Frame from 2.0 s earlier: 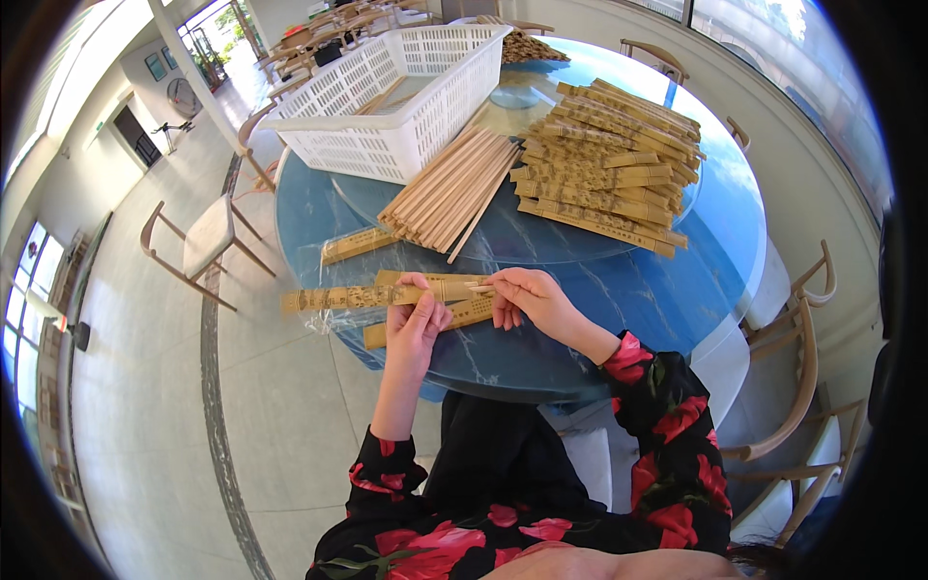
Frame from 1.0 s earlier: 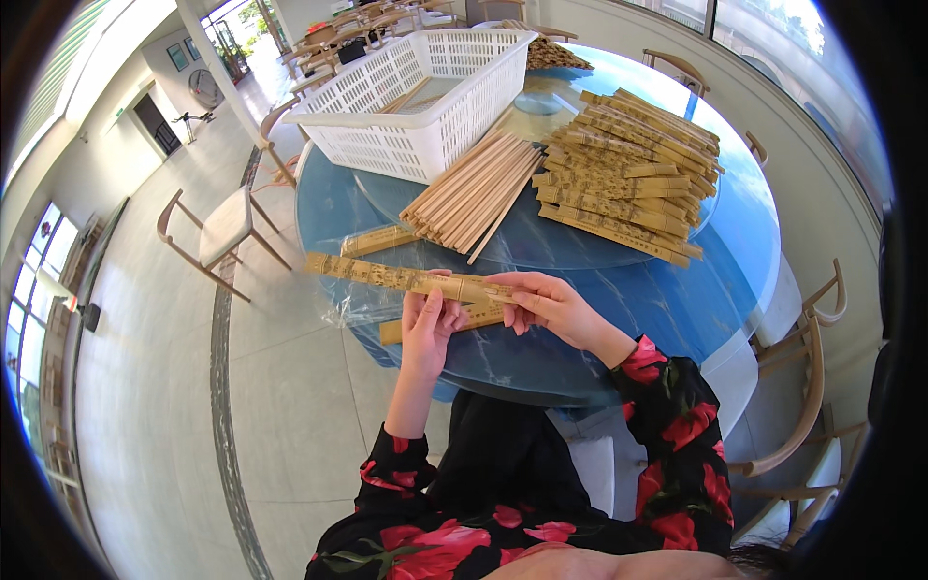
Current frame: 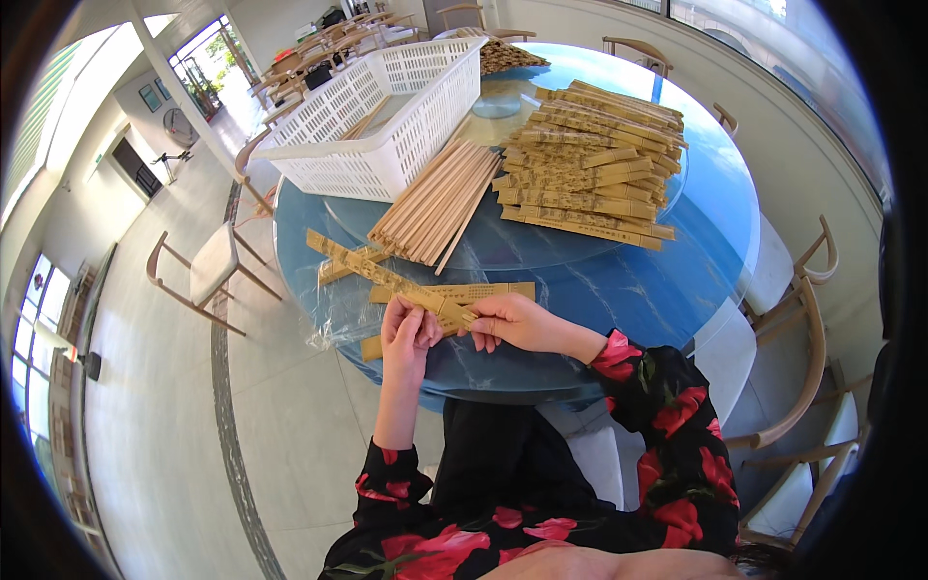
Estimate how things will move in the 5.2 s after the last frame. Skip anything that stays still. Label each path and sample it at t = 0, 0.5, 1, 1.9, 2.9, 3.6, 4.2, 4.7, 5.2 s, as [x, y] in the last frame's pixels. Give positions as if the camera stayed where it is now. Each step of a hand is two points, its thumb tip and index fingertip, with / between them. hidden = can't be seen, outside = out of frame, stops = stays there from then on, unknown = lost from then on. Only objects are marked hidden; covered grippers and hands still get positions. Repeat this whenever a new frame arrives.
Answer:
printed kraft paper chopstick sleeve: [392, 281] [393, 285] [394, 289] [613, 159] stops
left hand: [413, 307]/[413, 308] [412, 305]/[410, 308] [427, 304]/[430, 302] [443, 307]/[442, 306] [443, 291]/[443, 278] [450, 308]/[453, 292] [450, 308]/[453, 292] [451, 308]/[451, 291] [469, 312]/[461, 284]
right hand: [470, 325]/[460, 330] [466, 326]/[474, 328] [483, 278]/[473, 280] [626, 167]/[628, 154] [509, 251]/[509, 248] [535, 300]/[527, 279] stops

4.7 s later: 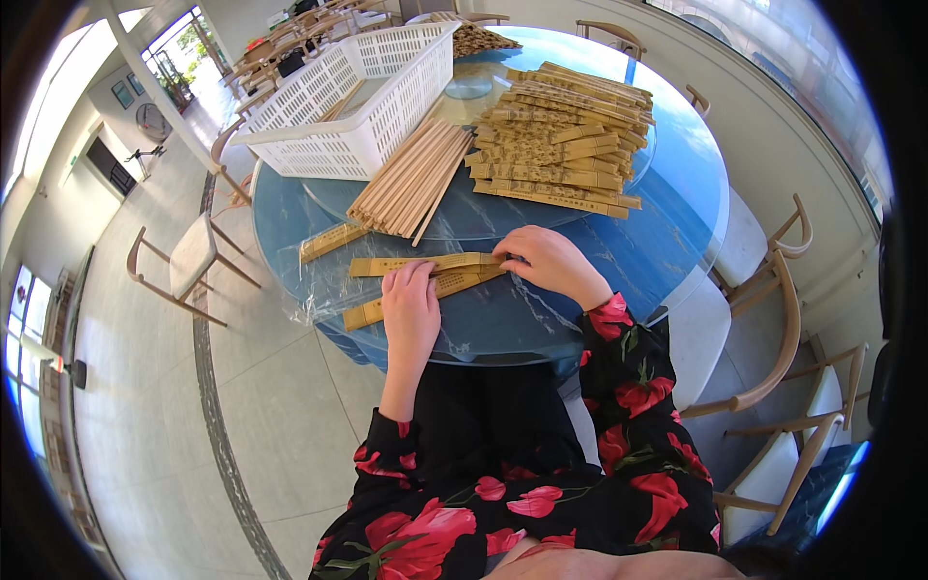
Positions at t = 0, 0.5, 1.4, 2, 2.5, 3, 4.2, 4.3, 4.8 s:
stack of flat paper sleeves: [432, 264] [435, 268] [423, 268] [423, 269] [452, 273] [448, 273] [378, 256] stops
printed kraft paper chopstick sleeve: hidden hidden [467, 266] [466, 266] [472, 257] [497, 223] [398, 274] stops
left hand: [430, 281]/[429, 264] [447, 283]/[439, 257] [457, 277]/[455, 260] [454, 275]/[453, 261] [448, 264]/[447, 260] [438, 262]/[435, 256] [429, 271]/[422, 268] stops
right hand: [506, 264]/[502, 254] [504, 270]/[498, 254] [499, 267]/[493, 251] [499, 272]/[492, 254] [499, 256]/[496, 249] [554, 193]/[542, 194] [452, 276]/[447, 282] stops

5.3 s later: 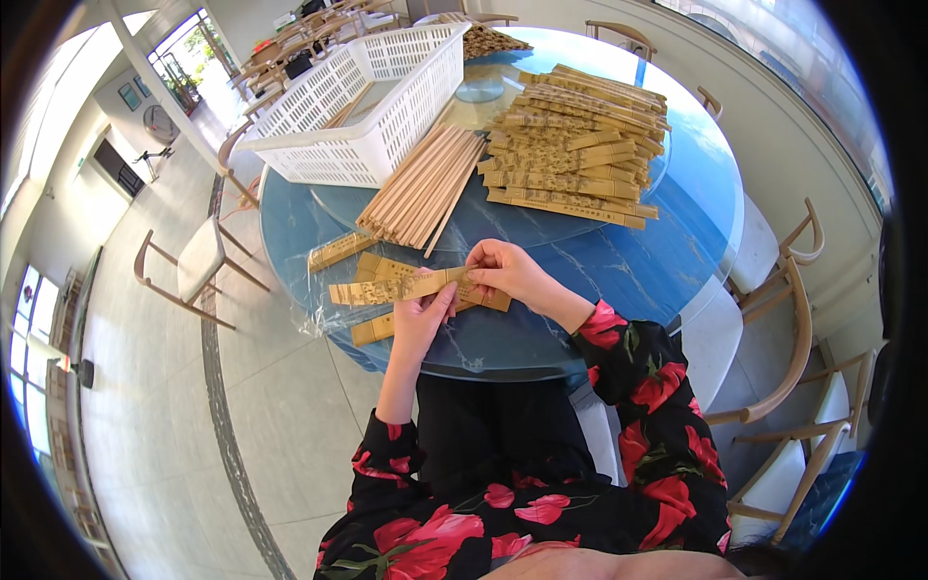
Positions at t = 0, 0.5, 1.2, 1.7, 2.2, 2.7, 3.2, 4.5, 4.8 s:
printed kraft paper chopstick sleeve: [403, 287] [405, 293] [397, 290] [388, 288] [380, 292] [374, 293] [360, 299] [378, 268] [370, 275]
wooden chopstick: [455, 200] [455, 200] [455, 200] [471, 185] [513, 177] [498, 218] [452, 245] hidden hidden
left hand: [450, 285]/[445, 285] [459, 296]/[457, 277] [445, 284]/[442, 275] [428, 278]/[424, 267] [417, 278]/[412, 268] [405, 276]/[402, 264] [397, 275]/[386, 255] [427, 289]/[424, 259] [433, 288]/[428, 258]
right hand: [466, 277]/[466, 273] [463, 289]/[462, 288] [455, 278]/[454, 284] [446, 257]/[431, 247] [603, 148]/[596, 148] [575, 162]/[568, 168] [500, 218]/[493, 228] [458, 282]/[438, 269] [458, 280]/[444, 271]

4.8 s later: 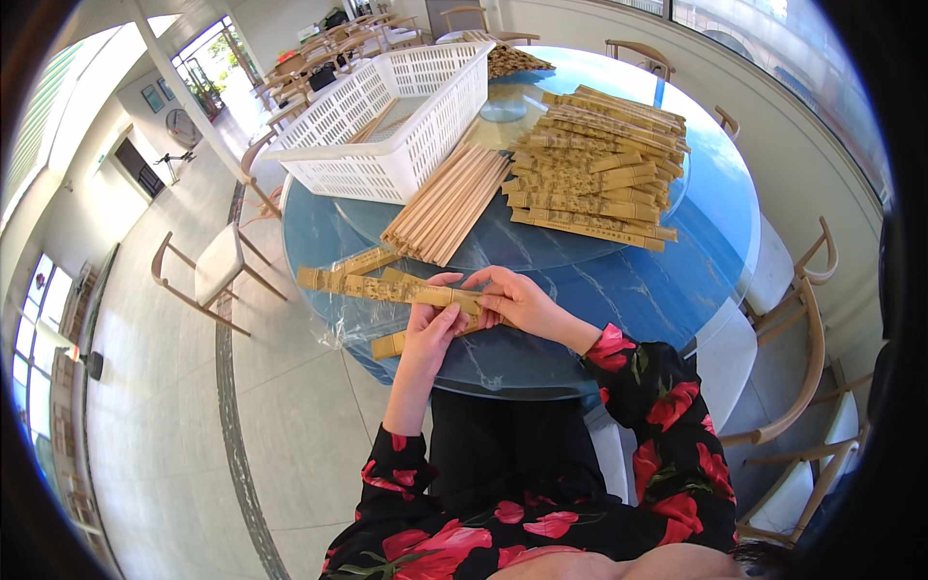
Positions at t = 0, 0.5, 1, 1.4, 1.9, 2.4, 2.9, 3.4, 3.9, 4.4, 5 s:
printed kraft paper chopstick sleeve: [392, 290] [365, 305] [370, 302] [366, 304] [364, 307] [362, 309] [354, 314] [348, 320] [349, 300] [372, 300] [391, 286]
wooden chopstick: hidden hidden [485, 211] [542, 187] [517, 221] [502, 235] [486, 250] [482, 255] [448, 299] [465, 306] hidden
left hand: [453, 305]/[450, 275] [411, 291]/[403, 274] [412, 293]/[405, 274] [411, 294]/[405, 276] [405, 294]/[400, 277] [402, 294]/[396, 278] [395, 301]/[383, 281] [362, 300]/[383, 285] [380, 294]/[397, 291] [381, 296]/[399, 281] [415, 291]/[429, 287]
right hand: [478, 298]/[465, 289] [461, 273]/[449, 257] [472, 262]/[457, 251] [615, 164]/[610, 161] [606, 175]/[596, 178] [579, 186]/[571, 193] [561, 205]/[558, 219] [551, 214]/[545, 221] [485, 299]/[489, 301] [483, 311]/[492, 309] [473, 323]/[477, 324]

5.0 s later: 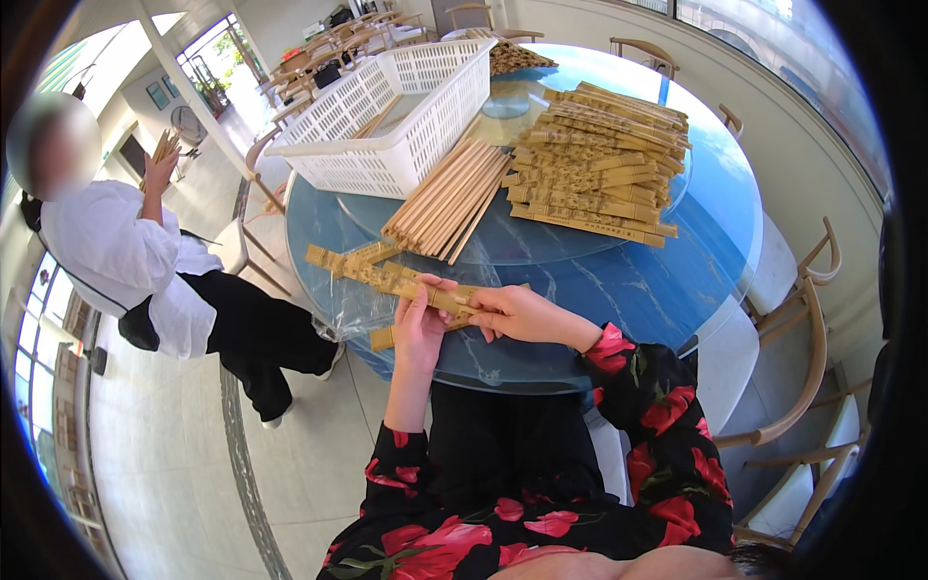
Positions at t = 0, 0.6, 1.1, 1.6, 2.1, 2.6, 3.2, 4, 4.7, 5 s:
printed kraft paper chopstick sleeve: [392, 280] [403, 276] [399, 299] [410, 306] [407, 319] [438, 251] [507, 225] [584, 139] hidden hidden
left hand: [415, 285]/[429, 281] [422, 286]/[432, 283] [330, 280]/[351, 256] [322, 281]/[328, 276] [325, 274]/[332, 279] [345, 271]/[344, 255] [423, 272]/[426, 251] [442, 266]/[442, 253] [453, 291]/[452, 279] [479, 315]/[473, 295]
right hand: [472, 317]/[476, 319] [475, 326]/[444, 293] [475, 317]/[451, 309] [473, 330]/[443, 302] [467, 361]/[434, 336] [499, 244]/[477, 243] [511, 227]/[500, 231] [600, 116]/[595, 124] [540, 225]/[530, 218] [531, 227]/[519, 220]

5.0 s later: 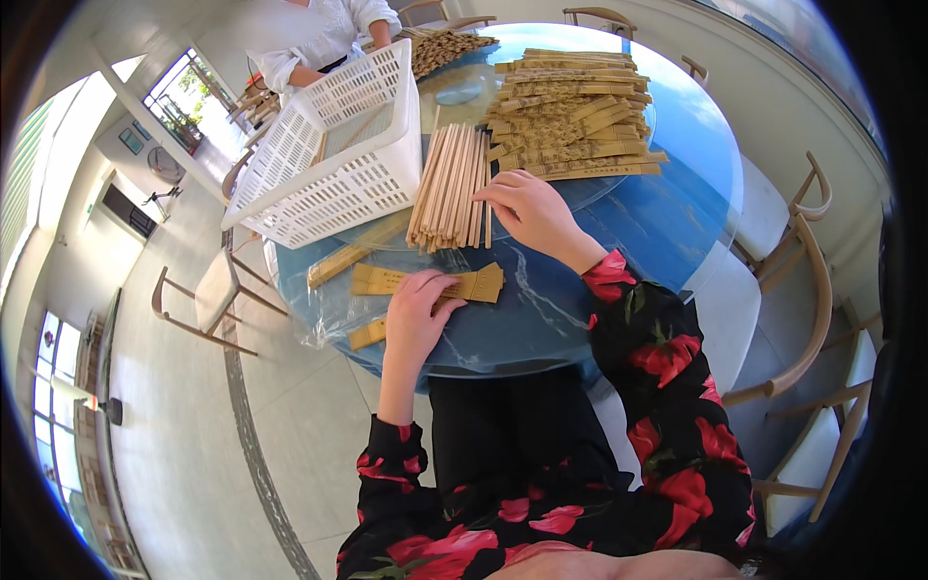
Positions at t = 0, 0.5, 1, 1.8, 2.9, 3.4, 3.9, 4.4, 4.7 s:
stack of flat paper sleeves: [428, 283] [405, 284] stops
printed kraft paper chopstick sleeve: hidden [467, 250] [448, 252] [409, 274] [412, 303] [406, 302] [404, 302] [397, 304] [388, 305]
wooden chopstick: [489, 196] [489, 196] [489, 196] [489, 196] [489, 196] [489, 196] [480, 203] [524, 177] [518, 183]
left hand: [458, 301]/[449, 282] [452, 258]/[448, 250] [405, 260]/[410, 255] [412, 277]/[411, 274] [472, 294]/[463, 275] [462, 291]/[456, 275] [457, 290]/[449, 272] [444, 291]/[437, 274] [428, 290]/[425, 270]
right hand: [494, 204]/[480, 199] [485, 231]/[483, 226] [503, 191]/[479, 211] [474, 262]/[467, 269] [470, 285]/[473, 293] [465, 275]/[472, 290] [493, 241]/[480, 233] [556, 163]/[558, 155] [613, 136]/[606, 139]

